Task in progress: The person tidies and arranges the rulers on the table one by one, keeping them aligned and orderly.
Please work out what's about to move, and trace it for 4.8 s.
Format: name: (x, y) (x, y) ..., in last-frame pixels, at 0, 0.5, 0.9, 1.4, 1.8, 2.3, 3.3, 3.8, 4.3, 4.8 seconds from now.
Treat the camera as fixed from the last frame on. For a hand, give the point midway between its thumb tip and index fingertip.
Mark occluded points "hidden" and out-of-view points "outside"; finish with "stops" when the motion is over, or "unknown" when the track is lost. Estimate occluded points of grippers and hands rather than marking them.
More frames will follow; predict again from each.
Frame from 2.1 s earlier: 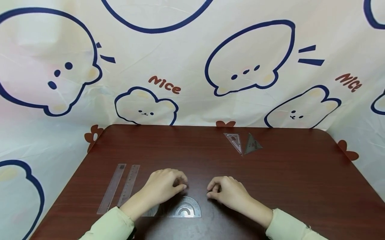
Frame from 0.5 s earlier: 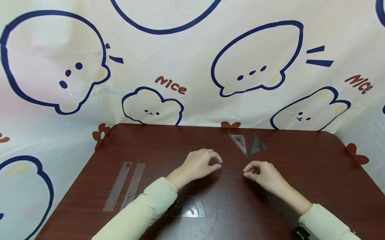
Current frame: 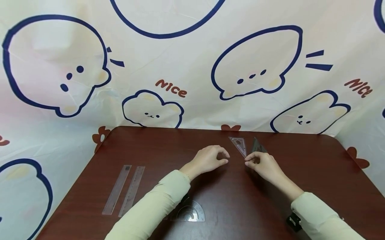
clear purple set square: (240, 144) (240, 144) (240, 144) (238, 145) (235, 147) stops
left hand: (226, 159) (227, 148) (226, 144) (228, 141) (224, 143) (224, 147) stops
right hand: (242, 162) (242, 149) (241, 147) stops

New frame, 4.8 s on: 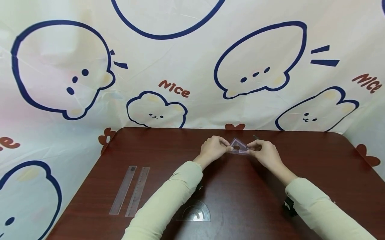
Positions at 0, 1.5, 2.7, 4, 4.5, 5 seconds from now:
clear purple set square: (239, 147) (241, 159) (242, 185) (232, 208) (231, 211) (231, 211)
left hand: (227, 148) (230, 160) (229, 187) (220, 210) stops
right hand: (243, 149) (248, 159) (247, 186) (239, 208) (238, 212) (238, 213)

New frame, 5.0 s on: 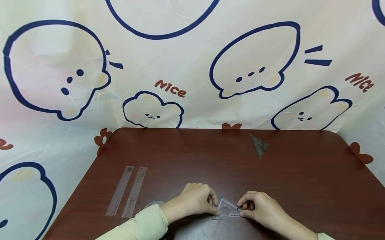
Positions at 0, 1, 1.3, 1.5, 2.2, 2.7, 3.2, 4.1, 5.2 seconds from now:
left hand: (215, 211) (214, 211) (214, 209) (214, 204) (217, 187) (217, 180) (218, 175) (222, 162) (229, 164)
right hand: (235, 212) (234, 213) (234, 212) (234, 208) (240, 186) (244, 173) (249, 164) (260, 153) (259, 146)

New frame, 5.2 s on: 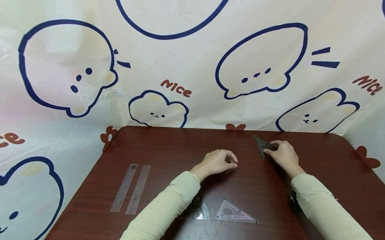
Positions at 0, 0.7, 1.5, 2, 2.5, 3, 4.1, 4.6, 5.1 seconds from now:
dark gray set square: (263, 146) (261, 150) (263, 151) (262, 152) (258, 154) stops
left hand: (233, 164) (235, 165) (244, 155) (245, 151) (246, 155) (245, 155) (244, 157) (241, 158) (241, 162)
right hand: (263, 147) (263, 150) (267, 154) (265, 156) (262, 157) stops

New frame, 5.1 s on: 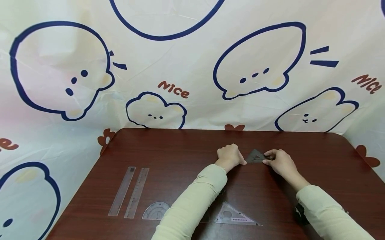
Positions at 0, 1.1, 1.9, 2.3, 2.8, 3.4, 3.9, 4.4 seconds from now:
dark gray set square: (256, 157) (254, 157) (254, 156) (255, 155) (257, 155) (261, 158) (266, 157) (271, 162)
left hand: (241, 163) (243, 166) (242, 164) (243, 164) (245, 165) (248, 166) (253, 165) (256, 168)
right hand: (260, 159) (263, 158) (264, 156) (265, 153) (264, 154) (264, 154) (269, 153) (275, 159)

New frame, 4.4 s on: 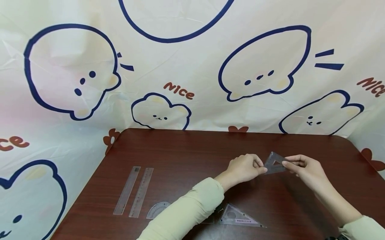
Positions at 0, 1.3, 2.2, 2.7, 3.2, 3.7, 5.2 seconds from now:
dark gray set square: (276, 163) (290, 181) (296, 194) (294, 202) (291, 208) (288, 213) (288, 216)
left hand: (261, 170) (277, 186) (283, 200) (282, 209) (279, 216) (276, 221) (276, 224)
right hand: (279, 161) (296, 177) (302, 190) (298, 199) (293, 205) (291, 210) (291, 217)

